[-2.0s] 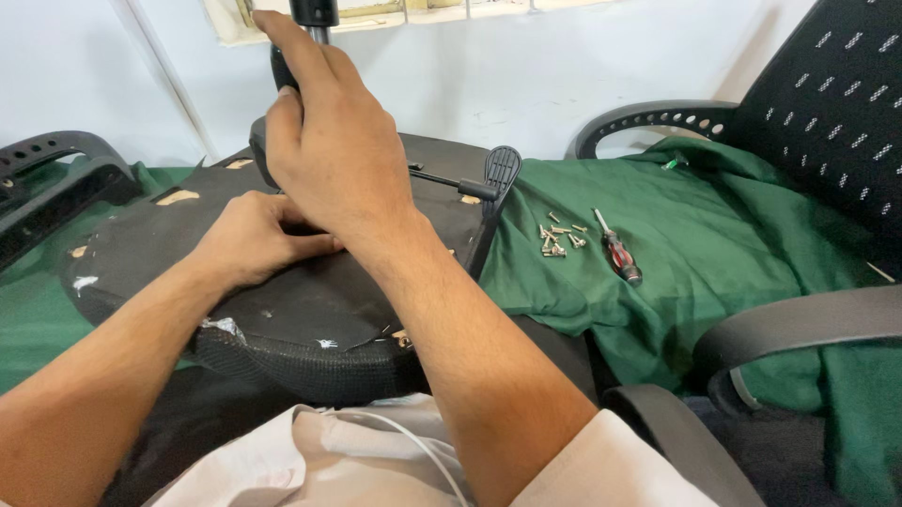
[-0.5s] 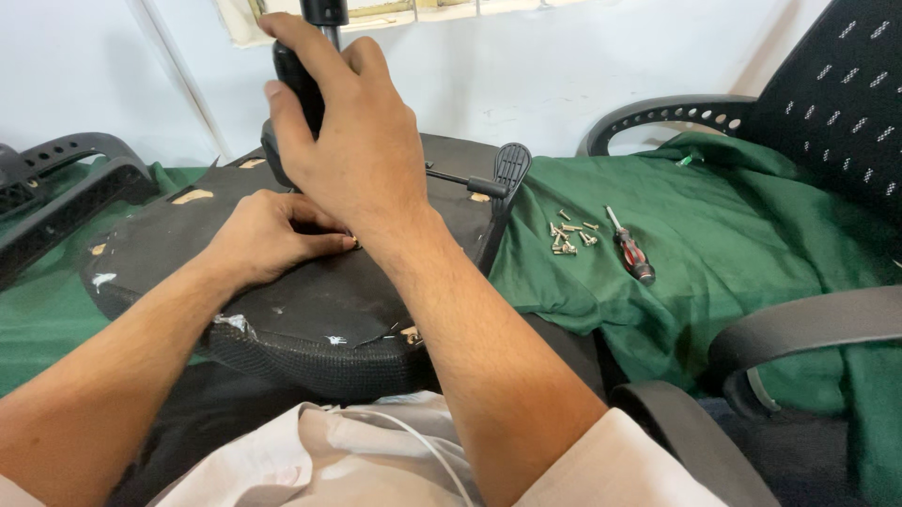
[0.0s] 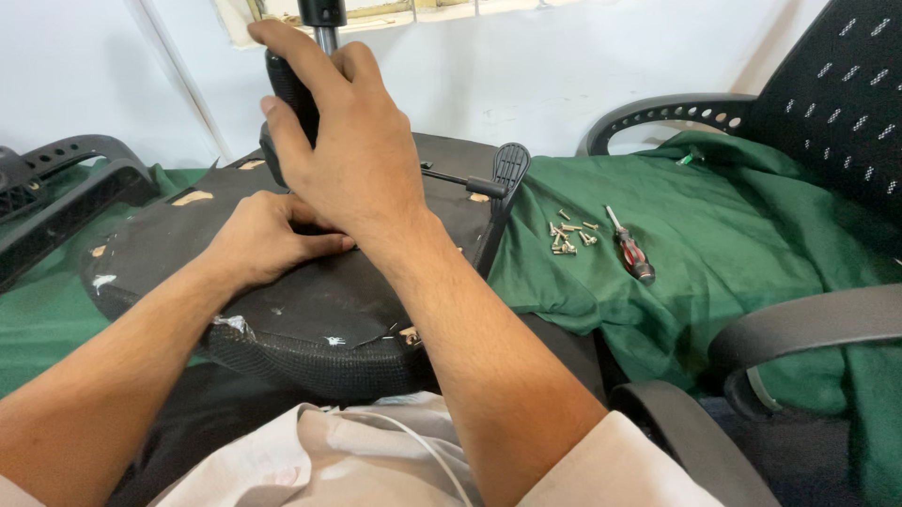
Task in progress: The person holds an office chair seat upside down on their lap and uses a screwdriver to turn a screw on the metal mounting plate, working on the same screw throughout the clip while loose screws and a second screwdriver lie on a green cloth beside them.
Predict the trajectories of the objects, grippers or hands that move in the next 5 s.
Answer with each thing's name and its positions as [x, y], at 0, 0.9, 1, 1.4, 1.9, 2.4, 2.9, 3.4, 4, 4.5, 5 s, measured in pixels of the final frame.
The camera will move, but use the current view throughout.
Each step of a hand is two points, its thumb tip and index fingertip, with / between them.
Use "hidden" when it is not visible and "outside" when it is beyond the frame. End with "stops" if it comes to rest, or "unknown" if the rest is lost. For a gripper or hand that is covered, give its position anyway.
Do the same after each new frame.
large black-handled screwdriver: [296, 97] [291, 80] [290, 86] [306, 73] [311, 77] [313, 81] [298, 83] [292, 76] [297, 91] [303, 79] [304, 70]
right hand: [278, 113]/[267, 34] [280, 94]/[270, 21] [273, 101]/[268, 26] [304, 91]/[279, 7] [307, 95]/[288, 6] [301, 97]/[294, 25] [276, 98]/[272, 9] [294, 100]/[272, 1] [284, 111]/[266, 25] [294, 98]/[286, 13] [290, 76]/[291, 20]

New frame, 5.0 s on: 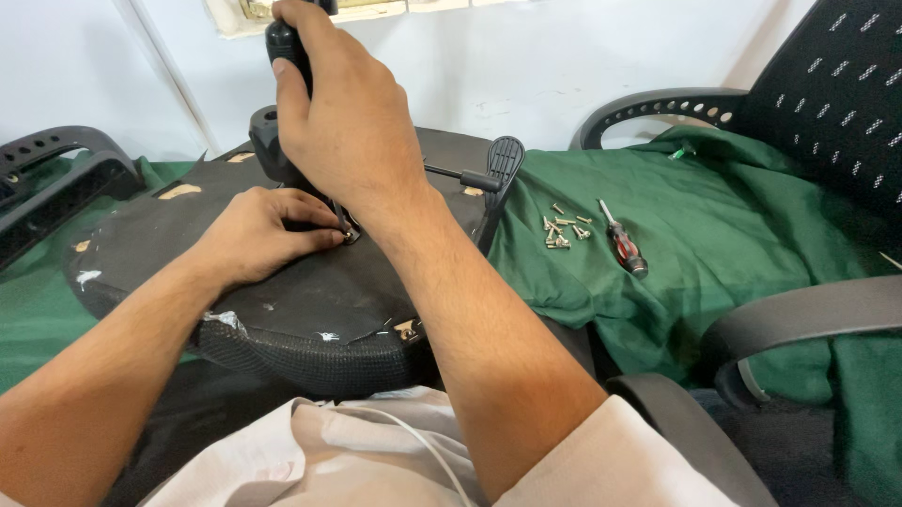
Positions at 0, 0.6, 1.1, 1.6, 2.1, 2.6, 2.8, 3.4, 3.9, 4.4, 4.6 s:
large black-handled screwdriver: [295, 59] [307, 68] [290, 67] [301, 69] [308, 81] [303, 77] [308, 77] [330, 78] [303, 79] stops
right hand: [281, 65]/[282, 7] [298, 80]/outside [292, 85]/outside [303, 90]/outside [283, 94]/[279, 3] [279, 92]/[273, 7] [283, 89]/[278, 8] [305, 79]/[302, 14] [276, 91]/[272, 7] [285, 89]/[276, 6] [283, 89]/[279, 8]

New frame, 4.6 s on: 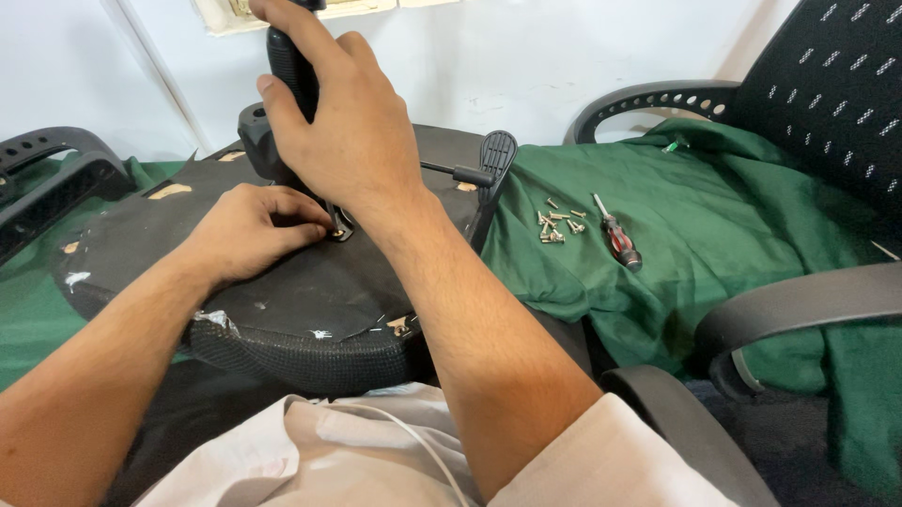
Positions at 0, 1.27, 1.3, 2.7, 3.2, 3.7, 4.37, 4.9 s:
right hand: [272, 87]/[267, 5] [269, 96]/[255, 1] [270, 95]/[257, 1] [296, 88]/outside [260, 94]/[282, 19] [238, 86]/outside [283, 75]/[268, 2] [275, 73]/outside

